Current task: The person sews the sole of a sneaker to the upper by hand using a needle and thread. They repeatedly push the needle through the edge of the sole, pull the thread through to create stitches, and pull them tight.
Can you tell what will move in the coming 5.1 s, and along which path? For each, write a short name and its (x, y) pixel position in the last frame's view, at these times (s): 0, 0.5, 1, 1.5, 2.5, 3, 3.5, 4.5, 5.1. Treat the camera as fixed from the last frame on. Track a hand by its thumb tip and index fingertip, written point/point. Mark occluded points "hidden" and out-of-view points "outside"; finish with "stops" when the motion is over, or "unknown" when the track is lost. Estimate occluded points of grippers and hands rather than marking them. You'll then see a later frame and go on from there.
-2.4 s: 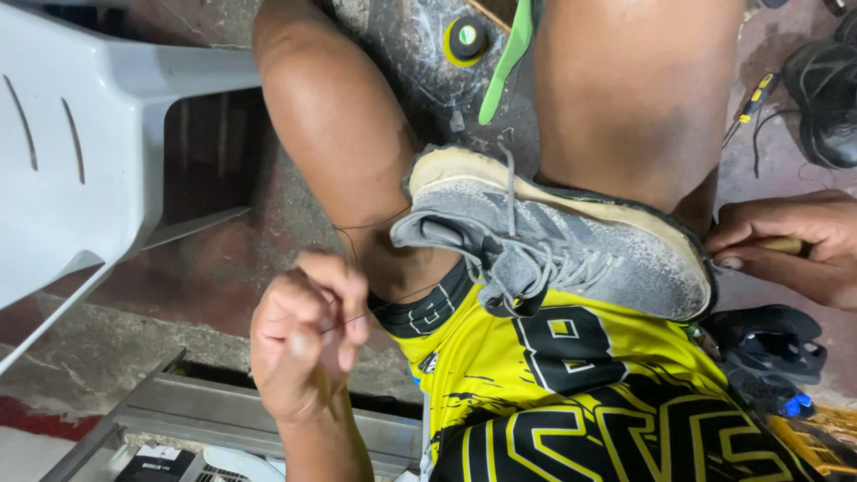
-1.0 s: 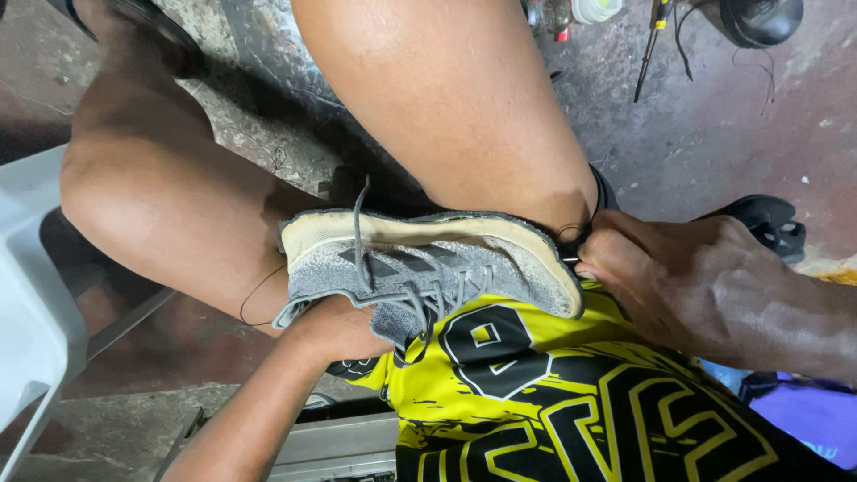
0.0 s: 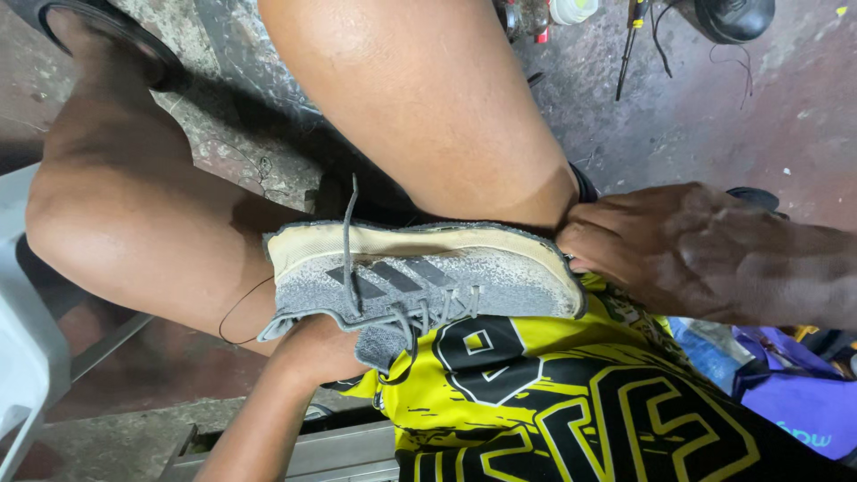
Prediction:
gray sneaker with cream sole: (422, 278) (419, 280) (411, 279) (417, 277) (447, 270) stops
wooden-handled stitching awl: (592, 244) (598, 239) hidden hidden (616, 252) (718, 200) (720, 234) hidden hidden
black sewing thread: (225, 324) (227, 325) (231, 329) (254, 308) (280, 324) (291, 329) (288, 336) (298, 347) (296, 346)
left hand: (394, 342)/(402, 310) (388, 343)/(392, 312) (381, 334)/(389, 299) (324, 339)/(335, 314) (564, 256)/(564, 240) (558, 258)/(567, 215) (596, 314)/(611, 214) (608, 317)/(606, 144) (608, 309)/(598, 132)
right hand: (602, 282)/(573, 245) (590, 266)/(615, 219) (594, 275)/(610, 231) (619, 246)/(643, 209) (571, 300)/(558, 261) (667, 231)/(658, 241) (637, 233)/(633, 223) (672, 153)/(654, 129) (601, 280)/(577, 227)

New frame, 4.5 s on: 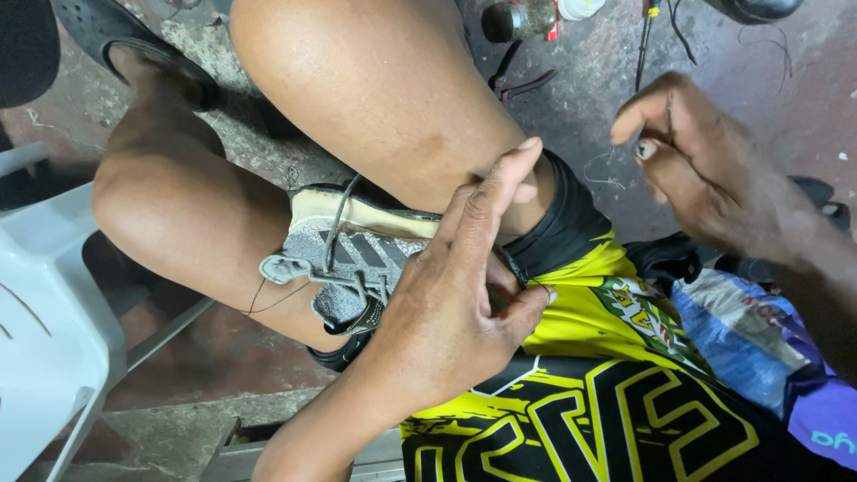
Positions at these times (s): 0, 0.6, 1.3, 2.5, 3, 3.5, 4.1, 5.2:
gray sneaker with cream sole: (388, 254) (388, 254) (397, 275) (392, 271) (394, 269) (403, 280) (402, 286) (402, 278)
wooden-handled stitching awl: hidden hidden (577, 223) (564, 243) (558, 254) hidden hidden (554, 204)
black sewing thread: (253, 308) (251, 308) hidden (264, 297) (275, 323) (252, 322) (251, 327) (260, 321)
left hand: (547, 302)/(525, 138) (545, 294)/(519, 128) (339, 334)/(251, 302) (177, 329)/(166, 330) (362, 322)/(371, 307) (373, 329)/(357, 288) (368, 330)/(345, 292) (373, 317)/(364, 289)
right hand: (635, 150)/(618, 128) (571, 276)/(547, 223) (541, 263)/(523, 201) (531, 278)/(515, 222) (524, 293)/(508, 231) (593, 335)/(551, 227) (568, 257)/(572, 263) (529, 227)/(552, 252)

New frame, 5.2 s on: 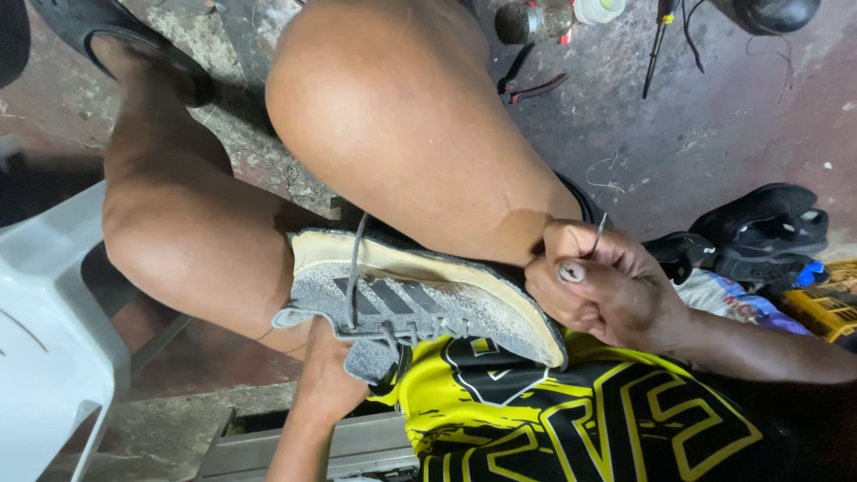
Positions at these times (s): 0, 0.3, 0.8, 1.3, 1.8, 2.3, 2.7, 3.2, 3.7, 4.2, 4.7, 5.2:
gray sneaker with cream sole: (422, 301) (416, 305) (421, 330) (431, 324) (432, 320) (422, 312) (407, 303) (415, 305) (418, 298) (407, 301) (434, 293) (446, 283)
wooden-handled stitching awl: (595, 244) (592, 233) (603, 287) hidden hidden hidden hidden hidden hidden hidden (655, 247) (696, 219)
black sewing thread: (268, 343) (256, 344) (263, 352) (262, 336) (262, 336) (262, 336) (262, 336) (259, 338) (256, 341) (249, 354) (261, 343) (270, 324)
left hand: (390, 339)/(378, 309) (369, 349)/(371, 330) (540, 379)/(514, 295) (526, 377)/(513, 316) (528, 371)/(514, 302) (529, 357)/(508, 281) (530, 339)/(506, 259) (364, 344)/(314, 338) (435, 399)/(450, 328) (452, 379)/(455, 313) (367, 370)/(303, 326) (391, 352)/(325, 312)
right hand: (572, 270)/(589, 290) (565, 262)/(582, 285) (570, 311)/(580, 332) (600, 320)/(569, 301) (582, 350)/(553, 331) (590, 342)/(544, 319) (594, 334)/(551, 302) (626, 327)/(570, 304) (619, 349)/(571, 305) (593, 335)/(590, 317) (646, 266)/(636, 257) (657, 244)/(649, 238)

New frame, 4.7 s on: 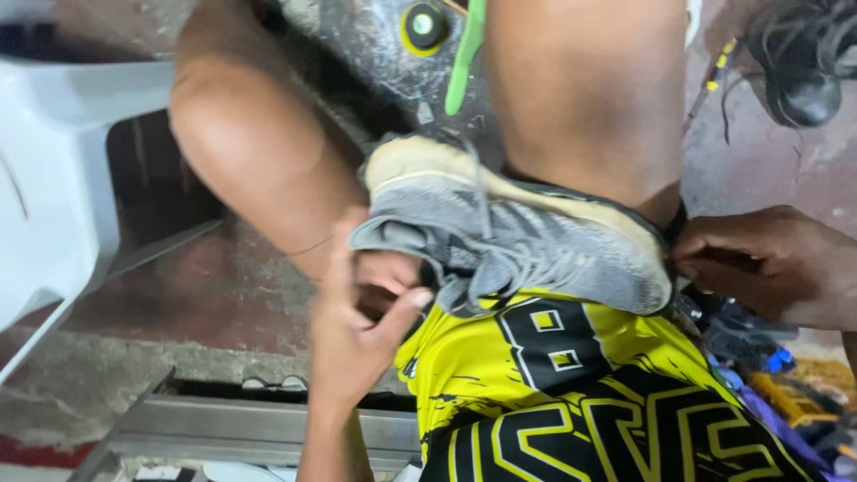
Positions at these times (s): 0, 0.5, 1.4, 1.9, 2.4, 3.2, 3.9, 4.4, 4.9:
gray sneaker with cream sole: (512, 234) (520, 232) (506, 239) (474, 257) (469, 259) (458, 263) (458, 256) (447, 260) (447, 269)
wooden-handled stitching awl: (703, 258) (740, 245) (671, 270) (651, 270) (649, 270) (646, 270) (651, 267) (655, 265) hidden
black sewing thread: (305, 249) (315, 237) (302, 247) (295, 265) (291, 264) (273, 266) (292, 241) stops
left hand: (417, 300)/(365, 236) (437, 295)/(384, 235) (425, 260)/(421, 251) (441, 300)/(454, 278) (439, 308)/(450, 285) (427, 308)/(437, 278) (423, 302)/(431, 276) (405, 302)/(414, 274) (393, 302)/(403, 274)
right hand: (690, 276)/(681, 267) (697, 263)/(688, 257) (678, 284)/(668, 268) (681, 289)/(650, 263) (649, 291)/(647, 260) (646, 290)/(657, 268) (648, 284)/(670, 265) (647, 285)/(651, 260) (669, 273)/(630, 274)

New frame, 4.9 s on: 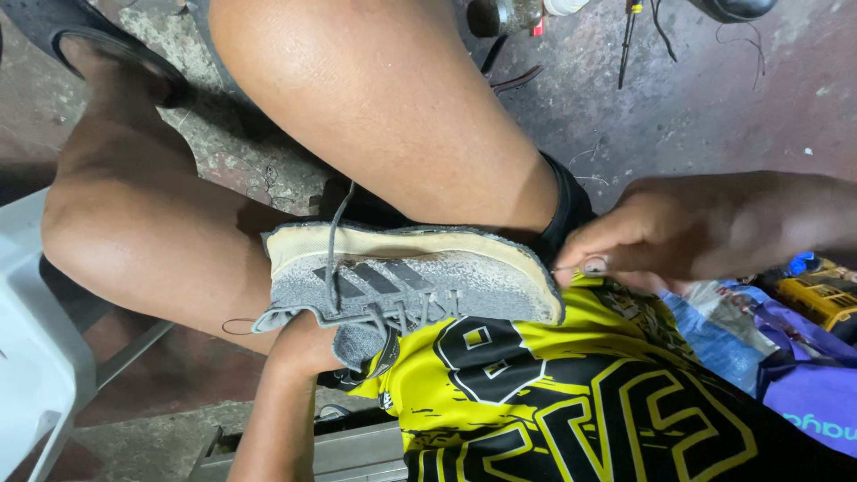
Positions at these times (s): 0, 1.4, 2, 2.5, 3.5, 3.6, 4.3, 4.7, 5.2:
gray sneaker with cream sole: (412, 285) (384, 300) (399, 291) (410, 290) (404, 294) stops
wooden-handled stitching awl: hidden (546, 286) hidden hidden (544, 296) (545, 297) (546, 308) (550, 309) (555, 315)
black sewing thread: (233, 325) (240, 336) (288, 322) (292, 312) (289, 319) (291, 321) (303, 319) (302, 313) (297, 313)
left hand: (368, 334)/(371, 304) (543, 348)/(503, 255) (552, 340)/(510, 257) (550, 343)/(518, 268) (553, 350)/(512, 276) (554, 350)/(513, 279) (566, 376)/(523, 289) (558, 380)/(519, 291) (559, 370)/(516, 292)
right hand: (587, 258)/(558, 263) (547, 295)/(564, 298) (555, 303)/(542, 301) (544, 296)/(551, 306) (585, 308)/(550, 287) (587, 312)/(548, 288) (585, 307)/(567, 290) (560, 313)/(548, 314) (586, 327)/(553, 310)

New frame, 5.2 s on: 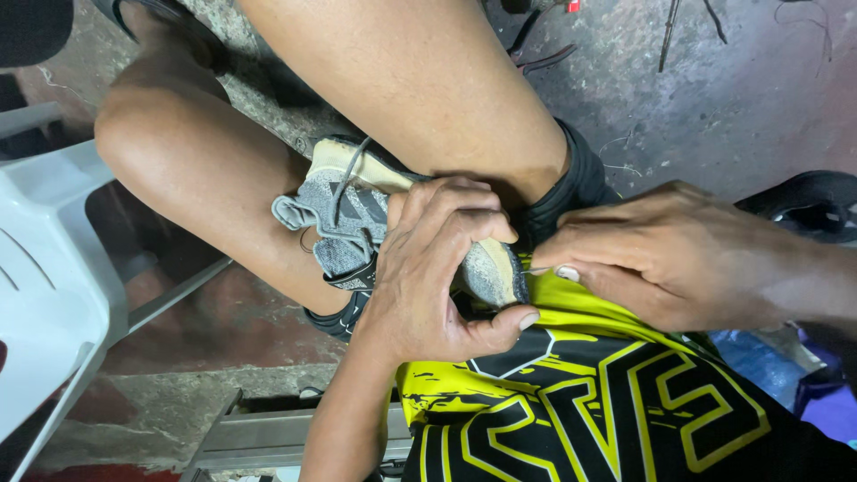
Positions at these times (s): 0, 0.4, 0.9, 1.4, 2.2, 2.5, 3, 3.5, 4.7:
gray sneaker with cream sole: (398, 225) (419, 240) (423, 237) (439, 239) (430, 245) (430, 242) (434, 239) (443, 240) (492, 213)
wooden-handled stitching awl: (546, 269) (548, 280) (549, 266) (553, 258) (540, 256) (545, 262) (552, 258) (580, 229) (648, 107)
left hand: (539, 311)/(502, 230) (523, 339)/(525, 263) (510, 316)/(511, 270) (530, 290)/(514, 235) (510, 300)/(512, 245) (509, 305)/(519, 257) (509, 288)/(517, 240) (519, 288)/(500, 200) (385, 285)/(368, 256)
right hand: (575, 281)/(546, 266) (578, 283)/(543, 275) (570, 271)/(543, 266) (566, 263)/(556, 248) (548, 265)/(531, 260) (555, 266)/(544, 263) (566, 254)/(552, 240) (543, 244)/(530, 217) (661, 98)/(668, 157)

